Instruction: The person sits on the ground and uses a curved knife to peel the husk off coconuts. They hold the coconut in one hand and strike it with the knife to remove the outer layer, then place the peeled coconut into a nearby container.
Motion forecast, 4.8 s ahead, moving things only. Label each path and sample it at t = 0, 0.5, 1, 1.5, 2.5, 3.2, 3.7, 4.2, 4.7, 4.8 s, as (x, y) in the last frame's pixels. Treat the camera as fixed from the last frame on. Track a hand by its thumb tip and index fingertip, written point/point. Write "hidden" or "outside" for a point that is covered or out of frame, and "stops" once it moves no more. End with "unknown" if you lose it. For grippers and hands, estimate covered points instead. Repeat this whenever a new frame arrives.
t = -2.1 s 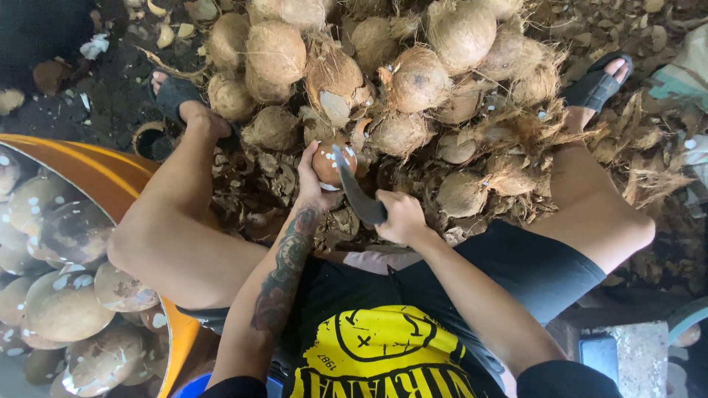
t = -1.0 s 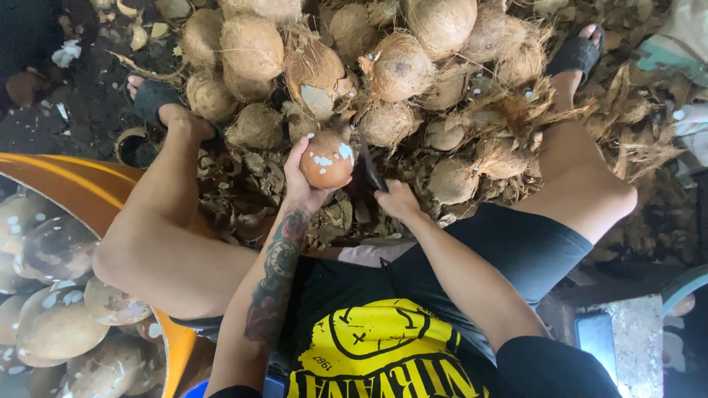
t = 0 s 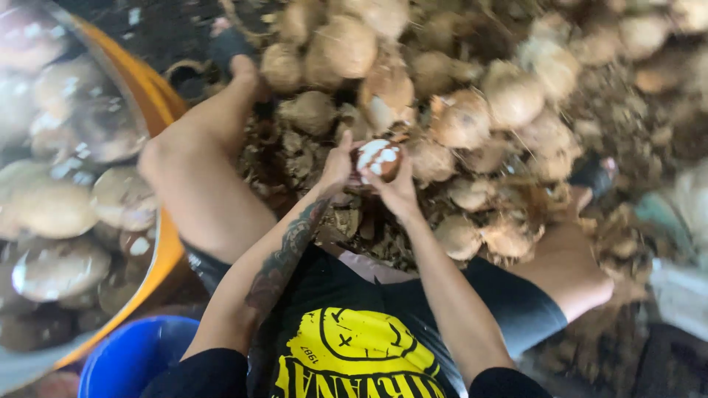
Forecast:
peeled brown coconut with white spots: (378, 160) (98, 26) (76, 58) (77, 67) stops
curved knife: hidden hidden hidden hidden (392, 209) (396, 192) (494, 227) (446, 212) (456, 231) (421, 217)
tan coconut in shell: (347, 46) (347, 46) (347, 46) (347, 46) (352, 55) (341, 92) (356, 155) (357, 160) stops
left hand: (350, 129)/(368, 143) outside/(64, 13) outside/(34, 55) outside (377, 50)/(337, 27) (299, 61)/(337, 71) (334, 126)/(360, 137) (343, 136)/(357, 145) (343, 137)/(356, 146) (342, 132)/(358, 140)
right hand: (364, 168)/(400, 145) (111, 66)/outside (48, 57)/(59, 9) (105, 16)/outside (417, 247)/(422, 244) (420, 243)/(414, 235) (417, 262)/(425, 254) (397, 250)/(400, 252) (399, 248)/(401, 255) (391, 240)/(394, 253)

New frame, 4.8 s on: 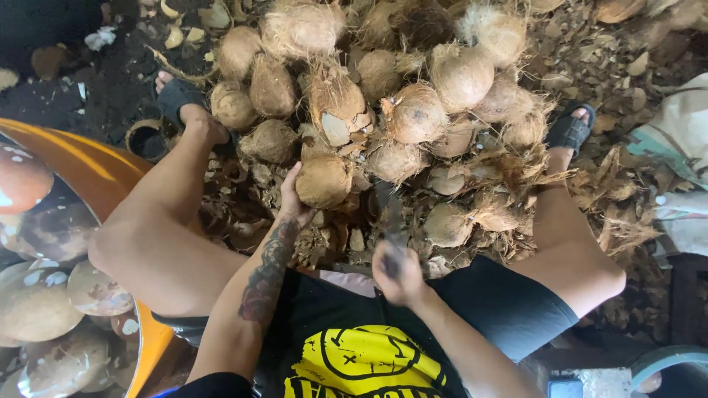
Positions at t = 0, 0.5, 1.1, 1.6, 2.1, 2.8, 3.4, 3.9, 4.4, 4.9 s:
curved knife: (393, 230) (397, 233) (366, 232) (375, 260) (367, 227) (378, 223) (412, 231) (392, 230) (368, 233) (388, 229)
tan coconut in shell: (324, 181) (322, 182) (324, 181) (339, 185) (329, 182) (338, 186) (328, 183) (323, 179) stops
left hand: (298, 159)/(319, 161) (296, 163)/(315, 162) (302, 160)/(319, 162) (311, 169)/(337, 157) (306, 159)/(327, 161) (317, 164)/(333, 169) (296, 157)/(324, 160) (295, 156)/(319, 157) (299, 158)/(326, 158) (293, 154)/(322, 154)
right hand: (368, 261)/(374, 274) (369, 263)/(373, 281) (365, 270)/(371, 283) (363, 311)/(370, 311) (371, 265)/(376, 277) (374, 278)/(378, 289) (386, 272)/(387, 278) (384, 266)/(389, 260) (369, 287)/(372, 290) (381, 262)/(382, 268)

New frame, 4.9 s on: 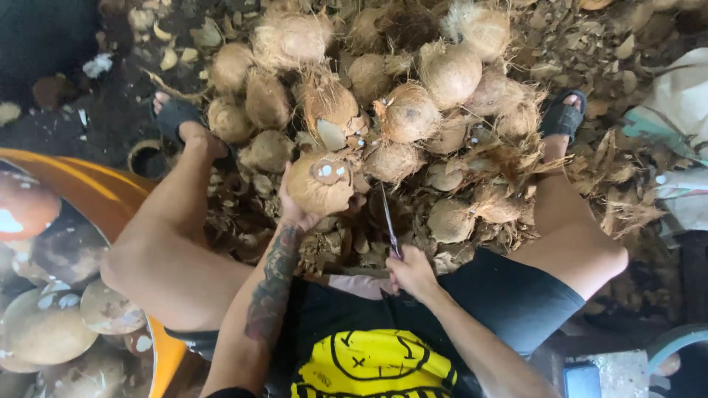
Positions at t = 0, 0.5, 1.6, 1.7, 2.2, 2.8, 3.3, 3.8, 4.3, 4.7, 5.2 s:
curved knife: (391, 227) (361, 226) (368, 230) (383, 220) (386, 229) (373, 217) (375, 227) (361, 228) (358, 217) (467, 243) (404, 231)
left hand: (292, 158)/(321, 157) (293, 158)/(319, 154) (299, 157)/(322, 158) (287, 157)/(311, 154) (292, 160)/(312, 156) (291, 159)/(315, 157) (290, 159)/(317, 158) (296, 160)/(316, 162) (298, 166)/(318, 165) (308, 169)/(323, 167) (305, 169)/(322, 171)
right hand: (385, 260)/(387, 266) (370, 265)/(369, 267) (376, 262)/(377, 264) (382, 265)/(381, 267) (379, 262)/(380, 267) (375, 262)/(381, 272) (372, 265)/(375, 272) (366, 263)/(375, 273) (373, 262)/(379, 267) (384, 270)/(382, 278) (379, 276)/(382, 280)

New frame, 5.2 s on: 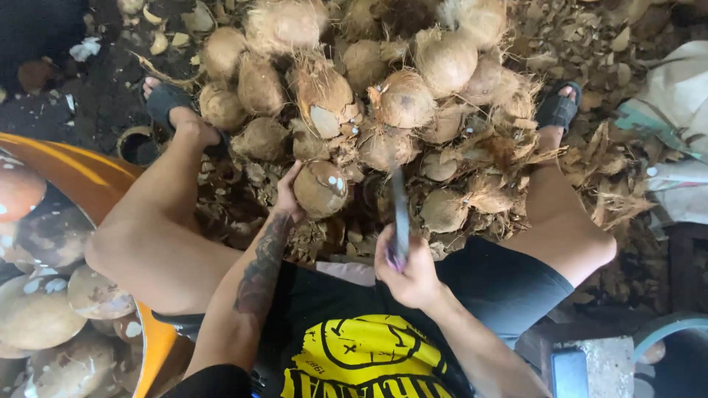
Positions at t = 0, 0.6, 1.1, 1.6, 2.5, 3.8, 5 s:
curved knife: (399, 221) (430, 220) (406, 223) (394, 233) (383, 211) (378, 209) (387, 230)
tan coconut in shell: (321, 189) (317, 185) (315, 187) (315, 175) (311, 180) (314, 177) (316, 178)
left hand: (300, 162)/(317, 164) (294, 159)/(315, 160) (294, 160)/(316, 162) (289, 151)/(313, 150) (281, 156)/(306, 154) (291, 166)/(309, 160) (298, 156)/(314, 156)
right hand: (375, 266)/(378, 271) (377, 261)/(376, 267) (373, 257)/(377, 262) (370, 272)/(374, 278) (380, 251)/(385, 259) (374, 254)/(376, 258) (377, 255)/(381, 256)

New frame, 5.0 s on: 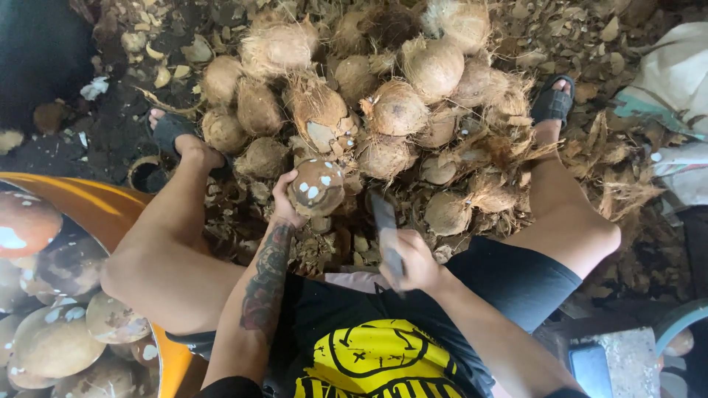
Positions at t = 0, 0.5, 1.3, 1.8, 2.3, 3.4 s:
curved knife: (387, 234) (434, 252) (376, 206) (381, 209) (386, 199) (369, 236)
left hand: (297, 169)/(313, 167) (294, 169)/(311, 167) (312, 168)/(318, 159) (308, 170)/(317, 162) (298, 169)/(308, 164) (298, 167)/(297, 158)
right hand: (379, 260)/(383, 260) (382, 244)/(387, 250) (381, 243)/(385, 249) (386, 246)/(390, 250) (386, 236)/(389, 243) (366, 254)/(370, 270)

